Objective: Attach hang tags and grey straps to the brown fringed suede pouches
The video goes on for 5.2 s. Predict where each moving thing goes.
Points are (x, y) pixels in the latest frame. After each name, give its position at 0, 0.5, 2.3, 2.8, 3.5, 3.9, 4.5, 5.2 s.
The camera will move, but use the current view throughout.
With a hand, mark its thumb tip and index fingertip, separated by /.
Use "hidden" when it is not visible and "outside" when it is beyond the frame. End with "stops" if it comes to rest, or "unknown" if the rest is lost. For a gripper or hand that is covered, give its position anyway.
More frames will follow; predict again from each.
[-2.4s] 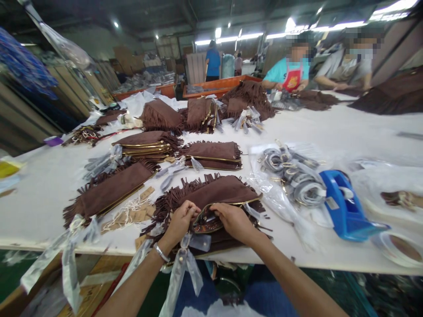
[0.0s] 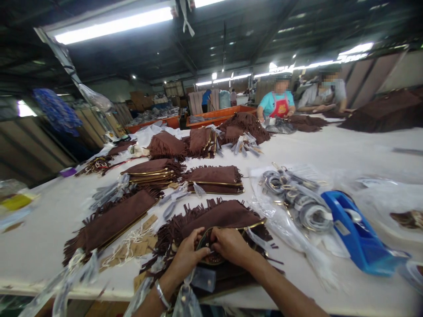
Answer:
brown fringed suede pouch: (215, 219) (211, 221) (210, 220) (218, 221) (229, 223) (220, 223) (219, 222) (216, 222)
coiled grey strap with metal clasps: hidden hidden hidden (316, 205) (221, 208) (197, 246) (172, 250) (166, 251)
left hand: (207, 250)/(206, 229) (205, 240)/(208, 235) (209, 255)/(214, 250) (314, 213)/(312, 212) (220, 203)/(231, 202) (195, 237)/(204, 235) (206, 236)/(208, 236) (199, 245)/(199, 245)
right hand: (216, 246)/(214, 241) (215, 244)/(215, 247) (205, 237)/(200, 238) unknown

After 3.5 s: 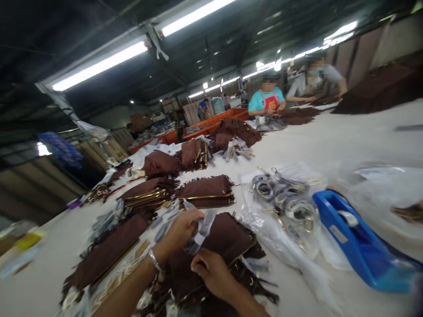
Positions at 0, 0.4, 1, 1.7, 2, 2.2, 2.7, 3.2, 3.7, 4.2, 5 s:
brown fringed suede pouch: (215, 242) (206, 244) (204, 243) (203, 243) (201, 242) (202, 241) (202, 242) (204, 240) (203, 241) (202, 242) (202, 244)
coiled grey strap with metal clasps: (197, 231) (178, 275) (152, 283) (146, 285) (147, 284) (148, 283) (149, 283) (153, 280) stops
left hand: (196, 225)/(208, 223) (175, 265)/(186, 262) (189, 262)/(191, 261) (181, 273)/(181, 273) (188, 269)/(188, 269) (192, 267)/(191, 268) (189, 276)/(194, 265) (188, 264)/(192, 266) (190, 272)/(198, 270) (197, 272)/(197, 270) (200, 274)/(199, 273)
right hand: (197, 266)/(193, 271) (198, 267)/(197, 275) (202, 268)/(199, 275) (201, 268)/(200, 275) (201, 267)/(199, 275) (202, 265)/(203, 272) (203, 266)/(203, 272) (202, 270)/(200, 275) (201, 268)/(201, 275) (202, 272)/(203, 279) (197, 274)/(205, 280)

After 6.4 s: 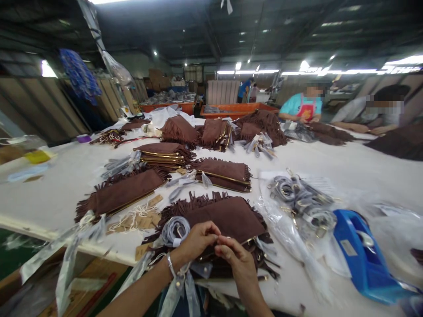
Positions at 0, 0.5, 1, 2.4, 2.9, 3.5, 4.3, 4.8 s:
left hand: (217, 238)/(220, 236) (218, 239)/(219, 236) (217, 240)/(219, 240) (218, 246)/(223, 245) (218, 247)/(220, 249) (220, 249)/(216, 251) (217, 249)/(211, 250) (221, 250)/(212, 250)
right hand: (222, 246)/(219, 239) (224, 243)/(223, 245) (220, 246)/(220, 250) (219, 246)/(224, 251) stops

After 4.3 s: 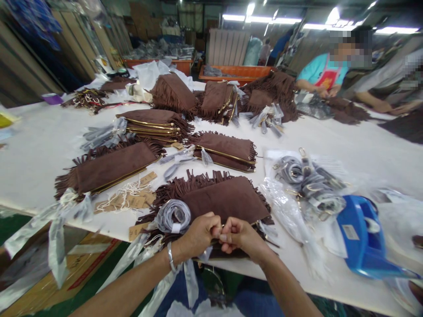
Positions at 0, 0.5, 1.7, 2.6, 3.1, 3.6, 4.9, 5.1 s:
coiled grey strap with metal clasps: (174, 217) (174, 218) (212, 309) (275, 306) (231, 231) (231, 227) (232, 233) (235, 238)
left hand: (219, 234)/(213, 236) (223, 236)/(213, 236) (207, 292)/(199, 287) (211, 228)/(216, 229) (207, 226)/(215, 223) (207, 230)/(218, 228) (228, 241)/(228, 227) (223, 230)/(225, 229)
right hand: (219, 236)/(226, 234) (218, 237)/(226, 233) outside/(205, 298) (285, 289)/(263, 267) (248, 231)/(249, 223) (248, 234)/(248, 222) (249, 222)/(245, 221) (246, 240)/(243, 242)

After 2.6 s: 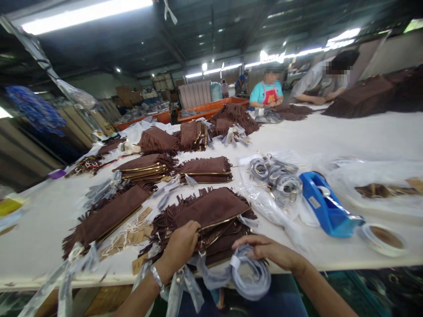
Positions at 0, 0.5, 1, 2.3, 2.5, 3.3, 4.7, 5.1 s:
coiled grey strap with metal clasps: (249, 273) (214, 231) (215, 228) (218, 234) (218, 236) (215, 232) (221, 235) (215, 239)
left hand: (196, 233)/(201, 233) (192, 231)/(199, 228) (192, 234)/(201, 230) (214, 241)/(210, 228) (208, 233)/(209, 231) (211, 230)/(206, 231) (213, 234)/(219, 218) (204, 236)/(208, 238)
right hand: (252, 256)/(237, 247) (224, 225)/(229, 221) (229, 230)/(227, 220) (229, 220)/(227, 220) (226, 234)/(225, 237) (208, 246)/(214, 244) (227, 240)/(225, 236) (218, 247)/(218, 245)

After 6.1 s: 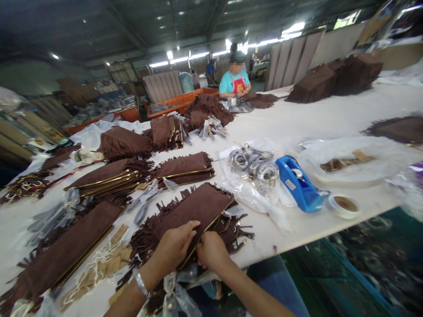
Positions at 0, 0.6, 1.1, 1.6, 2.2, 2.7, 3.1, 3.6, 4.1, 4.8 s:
brown fringed suede pouch: (189, 212) (187, 214) (187, 216) (188, 216) (189, 216) (190, 214) (185, 217) (183, 219) (181, 217) (188, 224)
left hand: (195, 234)/(201, 230) (206, 235)/(219, 222) (209, 225)/(219, 217) (217, 221)/(225, 212) (219, 214)/(223, 212) (221, 214)/(227, 208) (220, 212)/(227, 207) (220, 213)/(226, 207) (221, 214)/(226, 206) (183, 228)/(187, 219)
right hand: (200, 245)/(197, 258) (230, 217)/(229, 214) (223, 221)/(224, 221) (233, 218)/(229, 217) (230, 220)/(230, 220) (230, 213)/(230, 214) (225, 217)/(224, 218) (218, 227)/(218, 229) (204, 247)/(202, 249) (212, 227)/(219, 221)

